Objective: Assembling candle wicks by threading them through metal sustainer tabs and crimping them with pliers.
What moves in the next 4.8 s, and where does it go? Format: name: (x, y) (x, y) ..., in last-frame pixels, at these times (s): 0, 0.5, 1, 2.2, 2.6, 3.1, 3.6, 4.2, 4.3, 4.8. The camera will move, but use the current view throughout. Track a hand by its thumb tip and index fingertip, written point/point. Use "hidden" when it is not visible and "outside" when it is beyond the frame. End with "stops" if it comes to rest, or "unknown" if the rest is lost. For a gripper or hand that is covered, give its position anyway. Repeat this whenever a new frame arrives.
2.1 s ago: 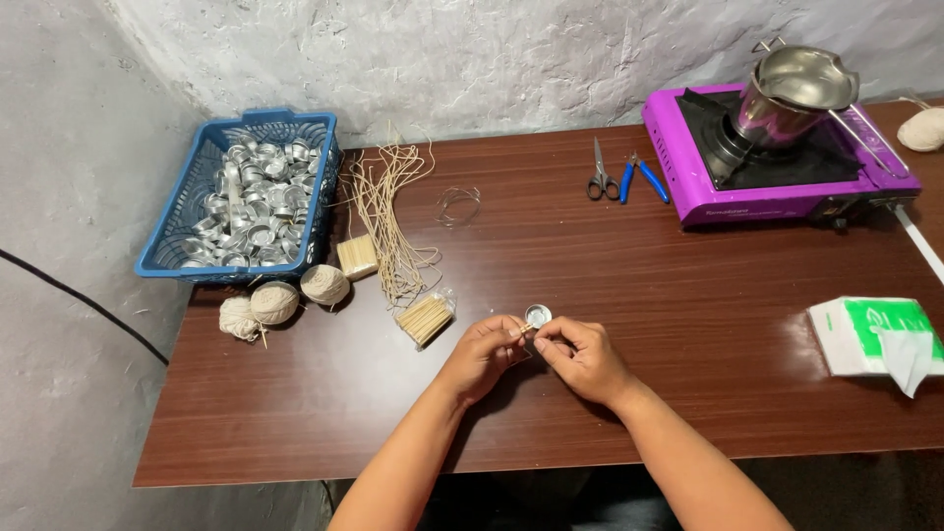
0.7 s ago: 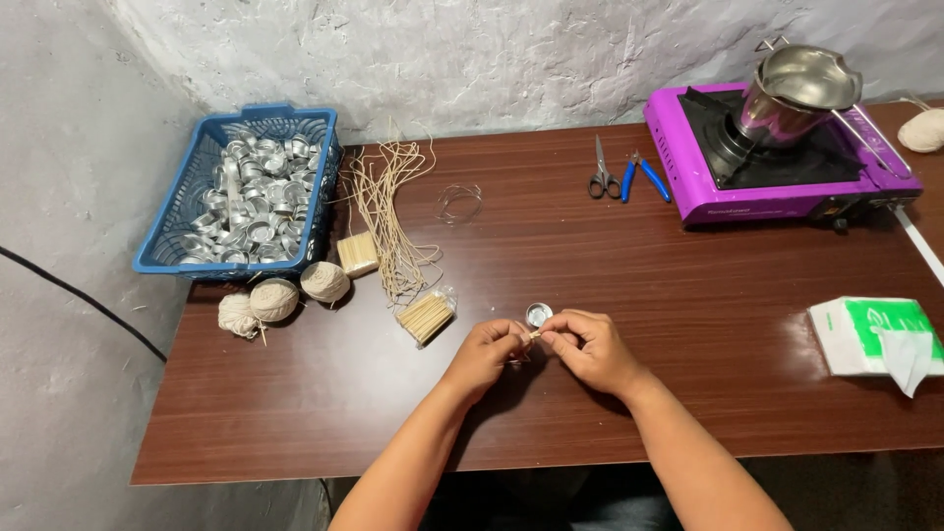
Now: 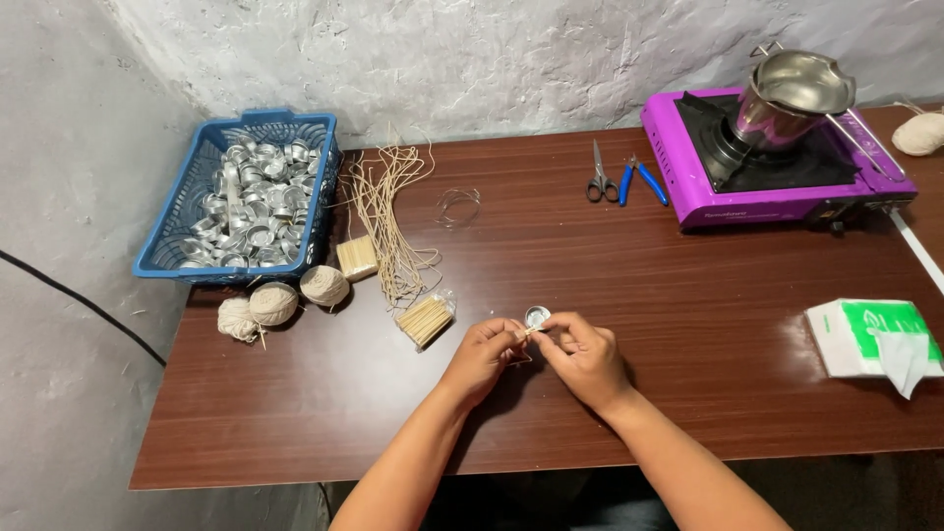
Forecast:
length of beige wick string: (527, 357) (528, 355) (528, 354) (523, 335) (524, 336) (519, 340) (520, 338) (522, 328) (519, 325) (526, 336)
thin wooden toothpick: hidden hidden hidden hidden hidden (571, 305) (564, 328) hidden hidden hidden

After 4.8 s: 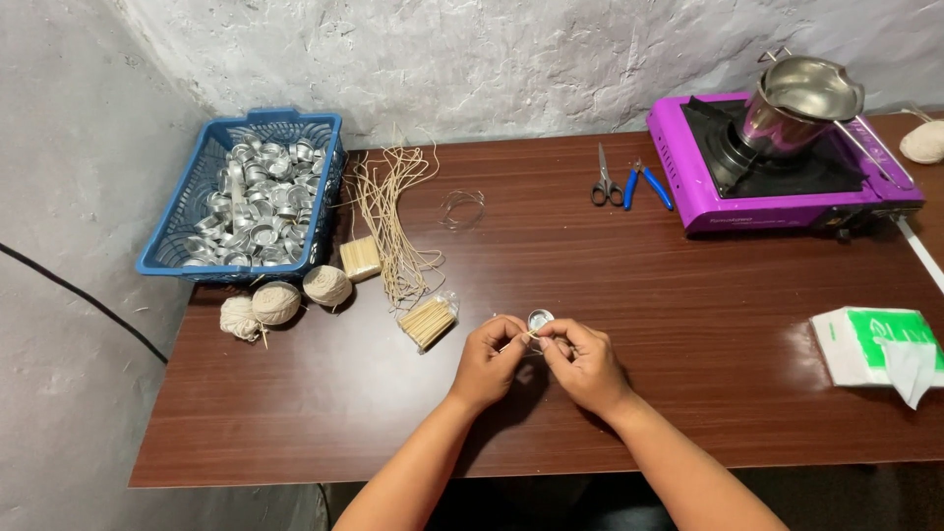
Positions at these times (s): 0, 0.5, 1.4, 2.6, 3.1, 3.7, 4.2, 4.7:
length of beige wick string: (528, 338) (522, 343) (527, 341) (522, 340) (528, 346) (536, 359) (539, 367) (534, 377)

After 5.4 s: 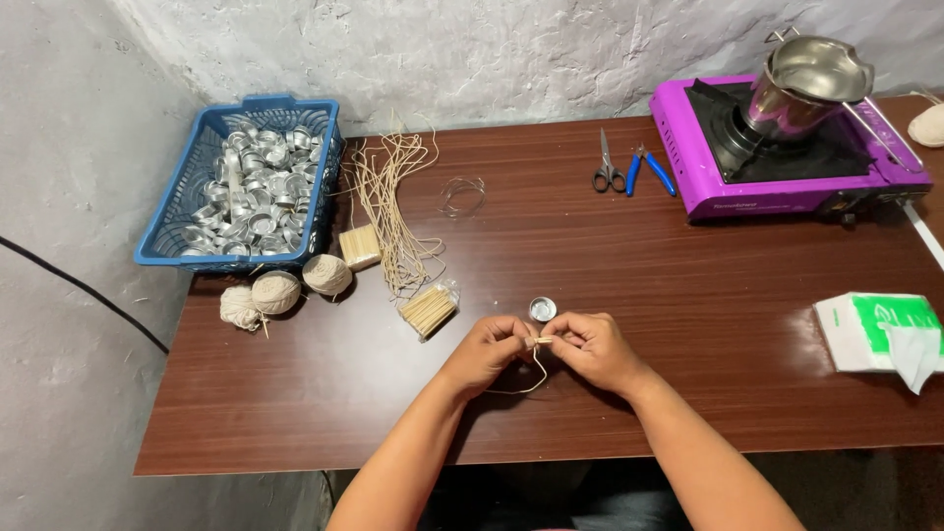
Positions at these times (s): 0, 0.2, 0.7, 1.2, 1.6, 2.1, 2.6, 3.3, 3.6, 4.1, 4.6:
length of beige wick string: (541, 382) (544, 389) (546, 391) (543, 362) (543, 367) (542, 379) (541, 383) (544, 373) (542, 374) (542, 383) (552, 389)
thin wooden toothpick: hidden hidden (614, 320) hidden hidden hidden hidden hidden hidden (560, 373) (574, 388)
left hand: (536, 341)/(532, 348) (536, 355)/(535, 358) (535, 355)/(537, 361) (528, 327)/(525, 338) (529, 331)/(525, 339) (530, 339)/(526, 349) (530, 345)/(526, 354) (530, 334)/(526, 347) (531, 332)/(526, 343) (534, 341)/(528, 352) (542, 361)/(537, 364)
right hand: (548, 341)/(544, 339) (546, 340)/(543, 341) (545, 342)/(544, 341) (550, 335)/(543, 332) (543, 338)/(540, 337) (541, 344)/(533, 337) (541, 343)/(533, 340) (537, 339)/(533, 317) (539, 338)/(541, 326) (540, 342)/(538, 340) (551, 352)/(551, 356)

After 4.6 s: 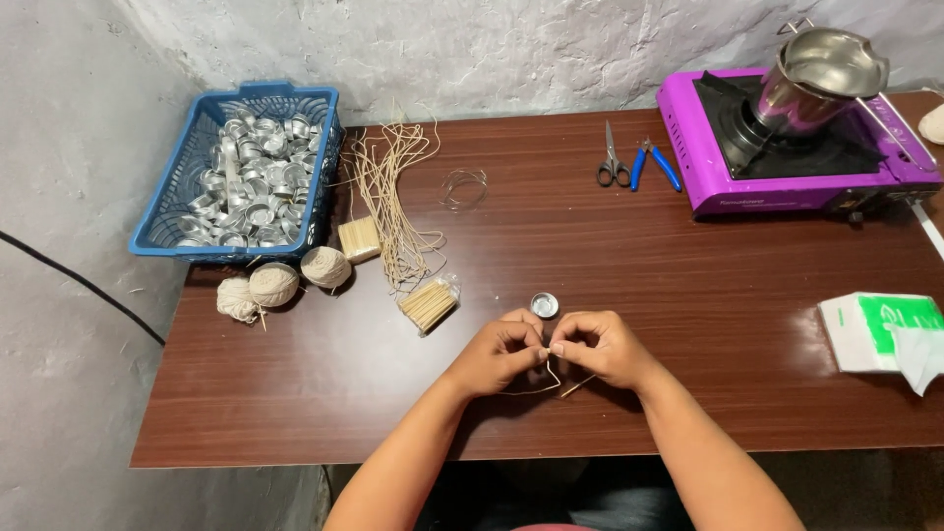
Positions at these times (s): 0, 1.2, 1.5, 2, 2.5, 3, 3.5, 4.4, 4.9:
length of beige wick string: (555, 386) (551, 375) (550, 372) (553, 356) (529, 334) (528, 332) (531, 329) (541, 359) (549, 332)
thin wooden toothpick: (577, 386) (570, 383) (566, 377) (561, 349) (555, 322) (549, 296) (555, 287) stops
left hand: (544, 358)/(540, 362) (541, 349)/(536, 355) (539, 345)/(535, 354) (540, 324)/(539, 340) (532, 319)/(533, 335) (531, 323)/(535, 334) (536, 321)/(539, 329) (540, 326)/(542, 329) (525, 313)/(527, 314)
right hand: (554, 349)/(554, 353) (544, 341)/(545, 339) (546, 341)/(545, 337) (553, 323)/(552, 311) (542, 332)/(545, 332) (543, 327)/(546, 321) (546, 317)/(540, 322) (534, 325)/(528, 329) (590, 262)/(586, 266)

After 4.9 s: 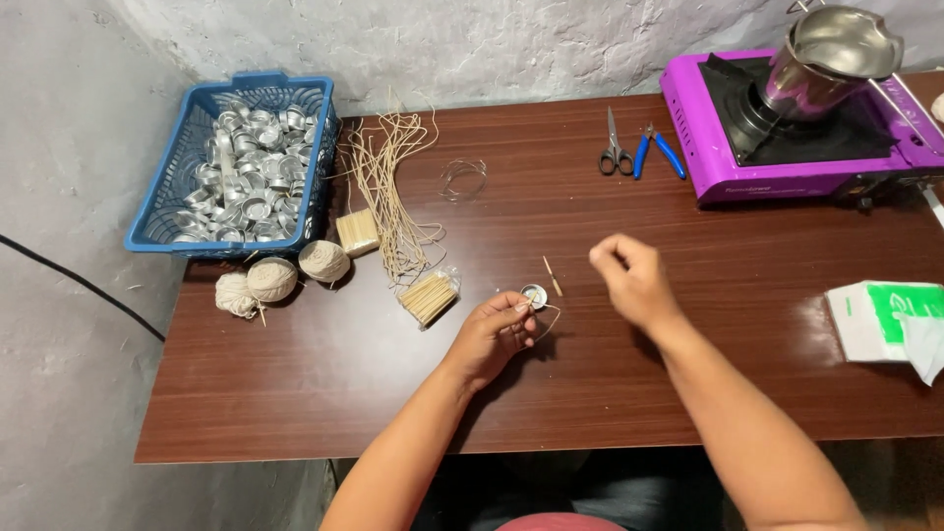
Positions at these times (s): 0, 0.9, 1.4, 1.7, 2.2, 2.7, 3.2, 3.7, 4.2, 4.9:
black-handled scissors: (614, 146) (603, 240) (615, 315) (626, 322) (586, 365) (562, 368) (557, 365) (558, 365) (566, 363) (663, 304)
length of beige wick string: (552, 324) (547, 321) (545, 315) (550, 317) (548, 317) (552, 312) (549, 309) (498, 373) (510, 354) (526, 327)
right hand: (593, 252)/(590, 256) (611, 269)/(625, 256) (643, 336)/(631, 313) (639, 359)/(625, 322) (606, 410)/(568, 374) (572, 404)/(551, 393) (562, 395)/(549, 388) (561, 395)/(551, 389) (565, 392)/(555, 388) (654, 334)/(684, 318)

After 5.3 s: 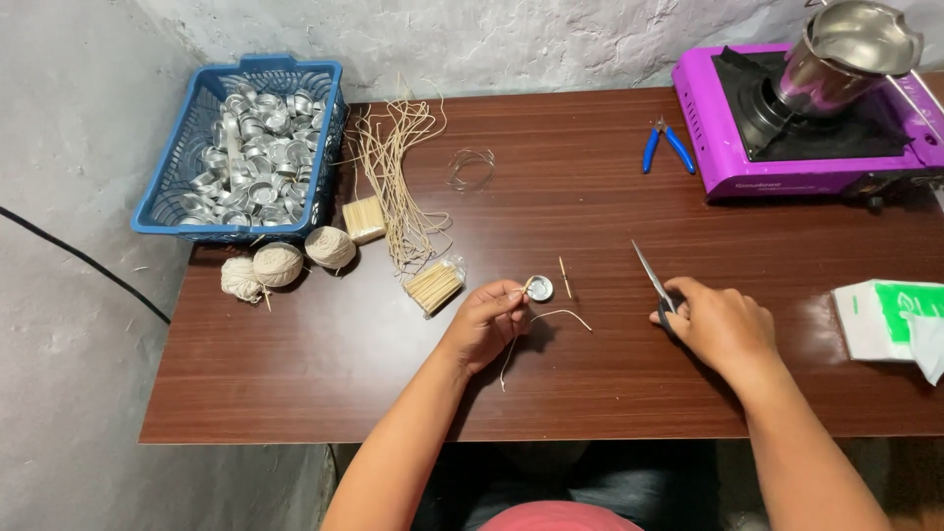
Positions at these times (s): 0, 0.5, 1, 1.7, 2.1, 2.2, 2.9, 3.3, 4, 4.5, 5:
blue-handled pliers: (664, 143) (664, 143) (664, 143) (648, 200) (643, 228) (616, 297) (556, 328) (555, 331) (558, 334) (562, 339) (579, 352)
thin wooden toothpick: (565, 277) (563, 274) (563, 275) (560, 271) (559, 270) (557, 272) (567, 283) (570, 289) (566, 288) (572, 303) (577, 317)
right hand: (653, 315)/(671, 293) (668, 311)/(666, 289) (642, 180)/(649, 156) (653, 219)/(664, 208) (644, 240)/(640, 250) (625, 300)/(618, 321) (562, 333)/(544, 338) (561, 331)/(544, 342) (567, 332)/(547, 330) (567, 332)/(543, 344) (585, 348)/(562, 343)

